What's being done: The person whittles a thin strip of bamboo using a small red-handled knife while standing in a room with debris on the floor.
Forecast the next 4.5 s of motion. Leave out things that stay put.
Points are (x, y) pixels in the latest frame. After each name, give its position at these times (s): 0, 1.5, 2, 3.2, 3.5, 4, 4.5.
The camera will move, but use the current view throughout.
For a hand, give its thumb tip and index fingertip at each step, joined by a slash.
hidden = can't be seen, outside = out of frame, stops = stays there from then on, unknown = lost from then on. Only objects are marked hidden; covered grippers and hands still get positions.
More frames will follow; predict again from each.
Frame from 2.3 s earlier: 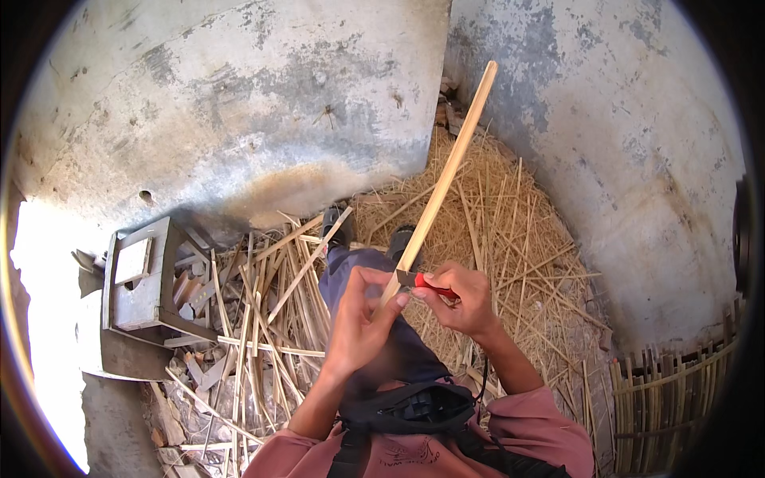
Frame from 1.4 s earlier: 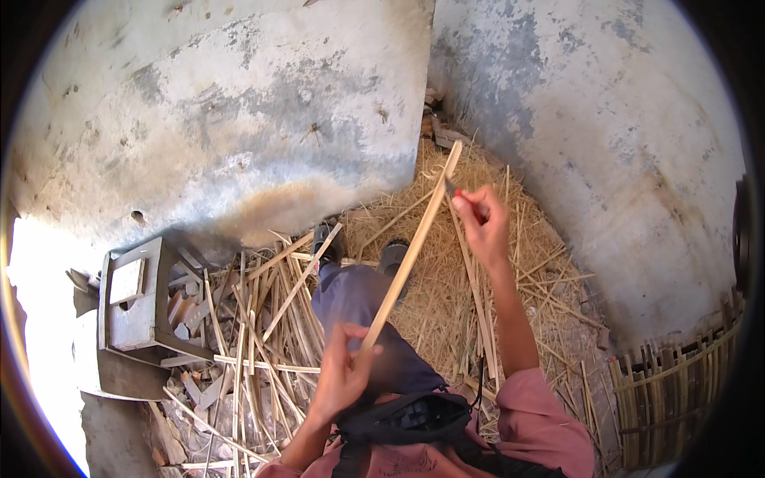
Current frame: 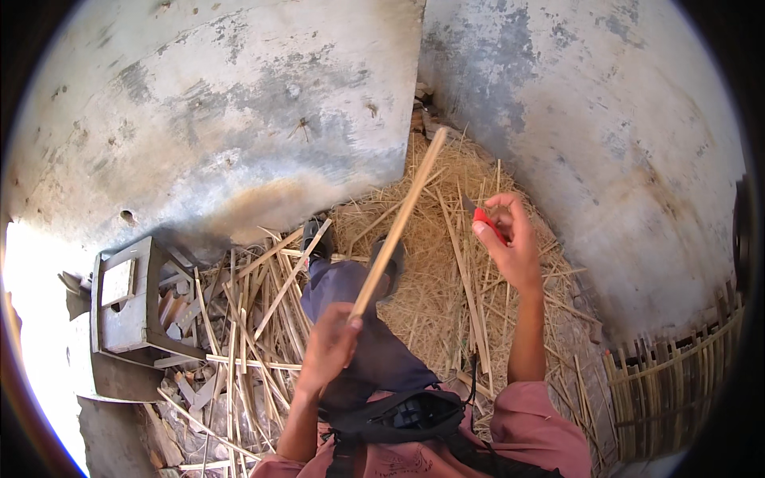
thin bamboo strip: (396, 233) (430, 201) (421, 204) (406, 228) (394, 235) (388, 262) (378, 276)
red-handled utility knife: (485, 222) (408, 293) (409, 290) (420, 264) (417, 251) (439, 215) (437, 198)
left hand: (359, 323)/(358, 317) (375, 305)/(385, 300) (370, 303)/(383, 298) (357, 319)/(367, 316) (350, 327)/(359, 322) (345, 347)/(353, 344) (337, 355)/(346, 353)
right hand: (476, 223)/(486, 209) (396, 303)/(403, 283) (397, 297)/(402, 277) (405, 268)/(413, 253) (404, 257)/(411, 243) (426, 218)/(431, 207) (429, 201)/(434, 196)

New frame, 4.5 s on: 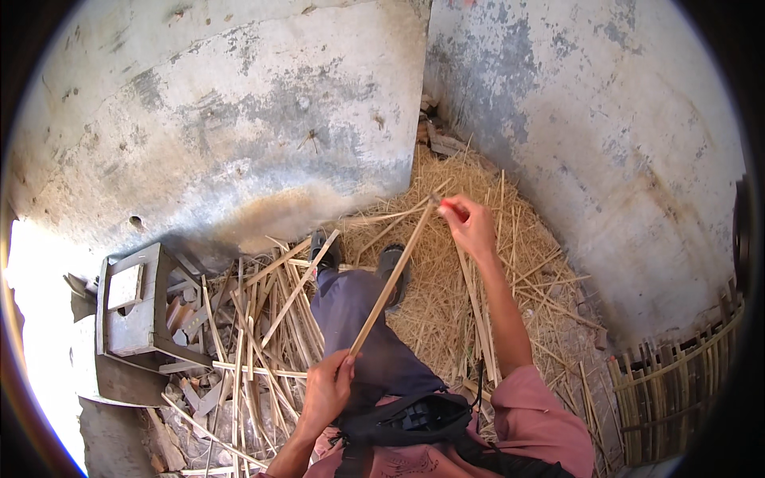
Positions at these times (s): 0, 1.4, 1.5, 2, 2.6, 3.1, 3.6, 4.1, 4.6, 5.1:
thin bamboo strip: (391, 282) (402, 289) (403, 289) (412, 246) (428, 231) (433, 223) (433, 246) (422, 270) (414, 281) (369, 275)
red-handled utility knife: (448, 207) (501, 239) (504, 238) (460, 266) (423, 289) (418, 299) (445, 273) (470, 240) (482, 214) (484, 233)
left hand: (350, 358)/(358, 357) (348, 353)/(338, 340) (349, 346)/(344, 337) (362, 320)/(371, 322) (378, 311)/(386, 303) (388, 314)/(391, 301) (389, 328)/(390, 315) (373, 345)/(383, 335) (367, 354)/(377, 343) (330, 346)/(347, 344)
right hand: (441, 210)/(445, 205) (488, 217)/(477, 219) (493, 217)/(480, 218) (446, 269)/(452, 252) (411, 299)/(416, 279) (405, 310)/(410, 289) (430, 279)/(436, 263) (458, 241)/(462, 229) (473, 213)/(474, 205) (479, 235)/(482, 227)

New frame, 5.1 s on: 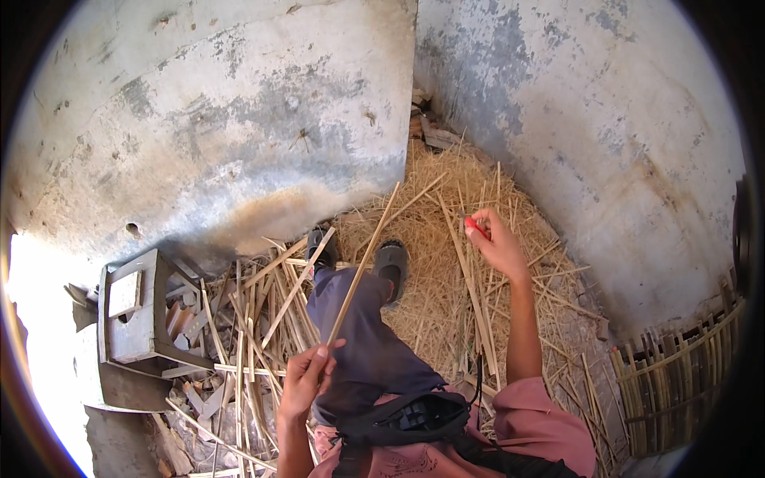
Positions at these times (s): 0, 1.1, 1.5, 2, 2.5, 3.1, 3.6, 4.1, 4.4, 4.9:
thin bamboo strip: (359, 275) (391, 259) (388, 261) (386, 260) (348, 282) (386, 299) (367, 320) (366, 312) (370, 305) (373, 302)
red-handled utility knife: (475, 227) (399, 289) (398, 286) (397, 281) (490, 228) (465, 223) (470, 234) (430, 263) (410, 285) (411, 288)
left hand: (323, 347)/(340, 344) (357, 333)/(367, 329) (355, 335)/(360, 329) (351, 340)/(353, 329) (318, 361)/(333, 361) (341, 363)/(355, 365) (359, 336)/(357, 325) (360, 316)/(367, 319) (365, 313)/(371, 311) (366, 313)/(372, 311)
right hand: (469, 229)/(472, 221) (390, 296)/(396, 286) (392, 292)/(398, 284) (399, 278)/(403, 272) (482, 224)/(485, 222) (441, 215)/(440, 206) (442, 226)/(443, 221) (422, 269)/(429, 254) (400, 293)/(412, 278) (401, 294)/(409, 282)

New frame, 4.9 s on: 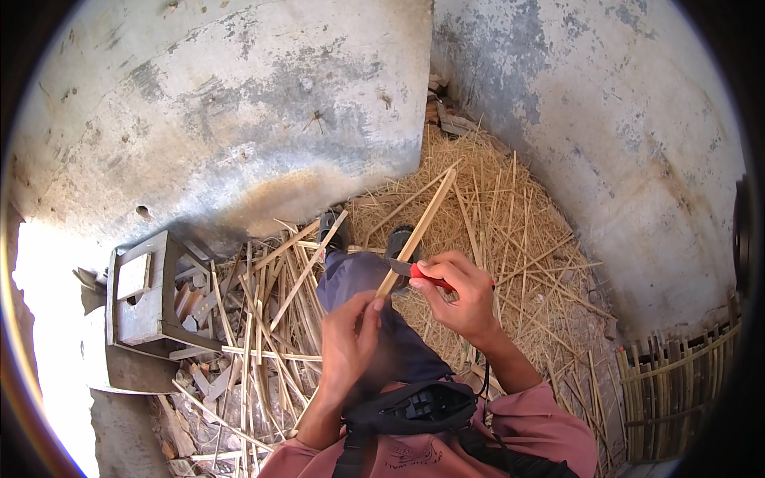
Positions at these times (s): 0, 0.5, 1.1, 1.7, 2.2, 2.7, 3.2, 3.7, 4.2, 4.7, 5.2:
thin bamboo strip: (385, 288) (382, 296) (379, 310) (361, 322) (376, 312) (386, 298) (386, 306) (373, 317) (382, 319) (376, 310) (390, 296)
red-handled utility knife: (424, 275) (431, 266) (452, 237) (486, 222) (429, 268) (410, 293) (440, 252) (472, 220) (467, 229) (432, 275) (413, 297)
left hand: (377, 299)/(383, 297) (375, 304)/(380, 303) (372, 319)/(376, 314) (353, 333)/(364, 333) (363, 331)/(375, 334) (372, 324)/(385, 329) (373, 331)/(386, 335) (365, 334)/(370, 339) (373, 337)/(376, 339) (370, 329)/(373, 332) (375, 321)/(386, 329)
right hand: (414, 281)/(423, 268) (421, 271)/(429, 261) (444, 237)/(450, 232) (476, 218)/(474, 223) (414, 274)/(424, 259) (395, 303)/(405, 286) (431, 254)/(438, 245) (464, 222)/(459, 217) (448, 230)/(442, 223) (420, 284)/(425, 268) (400, 308)/(405, 288)

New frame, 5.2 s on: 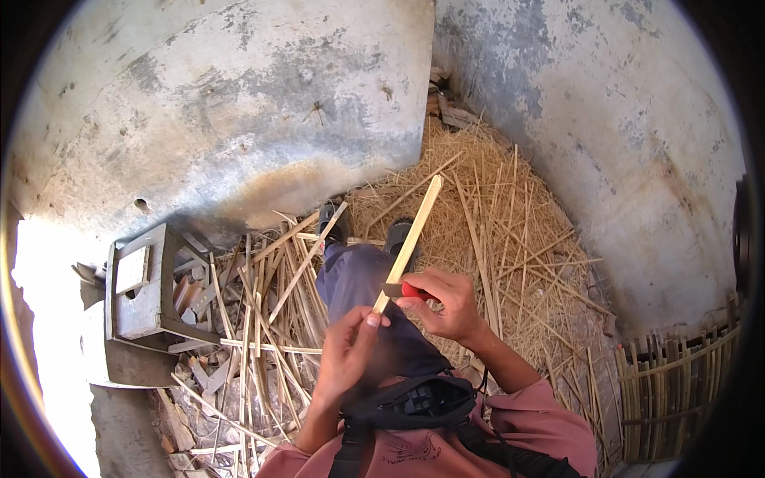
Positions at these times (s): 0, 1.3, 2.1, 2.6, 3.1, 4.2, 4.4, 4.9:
thin bamboo strip: (388, 289) (357, 317) (363, 318) (369, 310) (364, 308) (383, 305) (381, 307) (359, 336)
red-handled utility knife: (412, 290) (472, 217) (471, 243) (450, 256) (444, 257) (430, 271) (431, 272) (518, 203)
left hand: (374, 314)/(384, 323) (356, 323)/(360, 325) (382, 313)/(383, 308) (388, 295)/(393, 294) (384, 294)/(393, 292) (390, 294)/(399, 307) (388, 297)/(397, 312) (372, 324)/(380, 335)
right hand: (399, 302)/(404, 281) (459, 216)/(453, 205) (449, 231)/(441, 224) (437, 262)/(449, 247) (437, 263)/(449, 253) (418, 284)/(429, 272) (418, 284)/(430, 272) (496, 201)/(501, 201)

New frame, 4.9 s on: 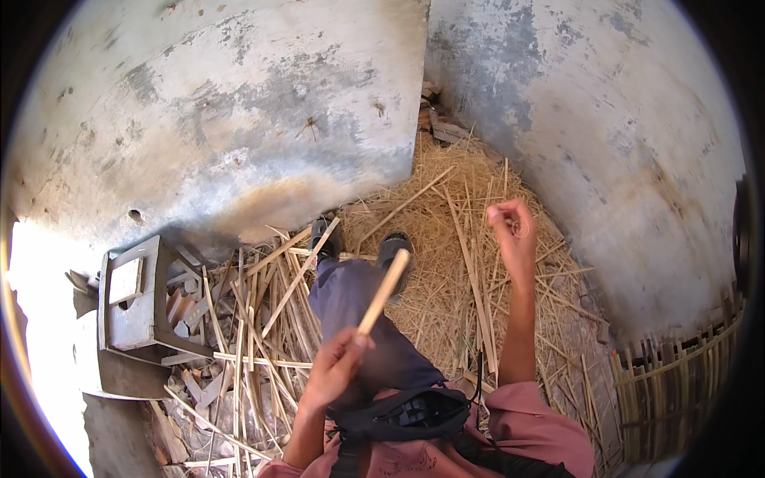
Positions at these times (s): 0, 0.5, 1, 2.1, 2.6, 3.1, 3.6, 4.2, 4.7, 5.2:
thin bamboo strip: (351, 350) (354, 330) (360, 325) (340, 345) (350, 333) (357, 327) (353, 338) (349, 324) (354, 324) (363, 311)
red-handled utility knife: (504, 216) (453, 241) (410, 283) (499, 211) (429, 264) (405, 285) (463, 238) (454, 264) (460, 261) (411, 292)
left hand: (364, 338)/(372, 348) (368, 317)/(373, 321) (374, 313)/(377, 313) (354, 328)/(356, 318) (362, 323)/(371, 317) (370, 316)/(376, 309) (367, 324)/(372, 314) (369, 315)/(366, 297) (371, 316)/(360, 301) (372, 309)/(364, 300)
right hand: (482, 215)/(488, 214) (426, 260)/(462, 216) (398, 291)/(409, 277) (487, 208)/(489, 210) (417, 267)/(424, 255) (393, 296)/(406, 277) (444, 238)/(453, 227) (432, 256)/(422, 240) (439, 251)/(435, 236) (394, 305)/(406, 284)

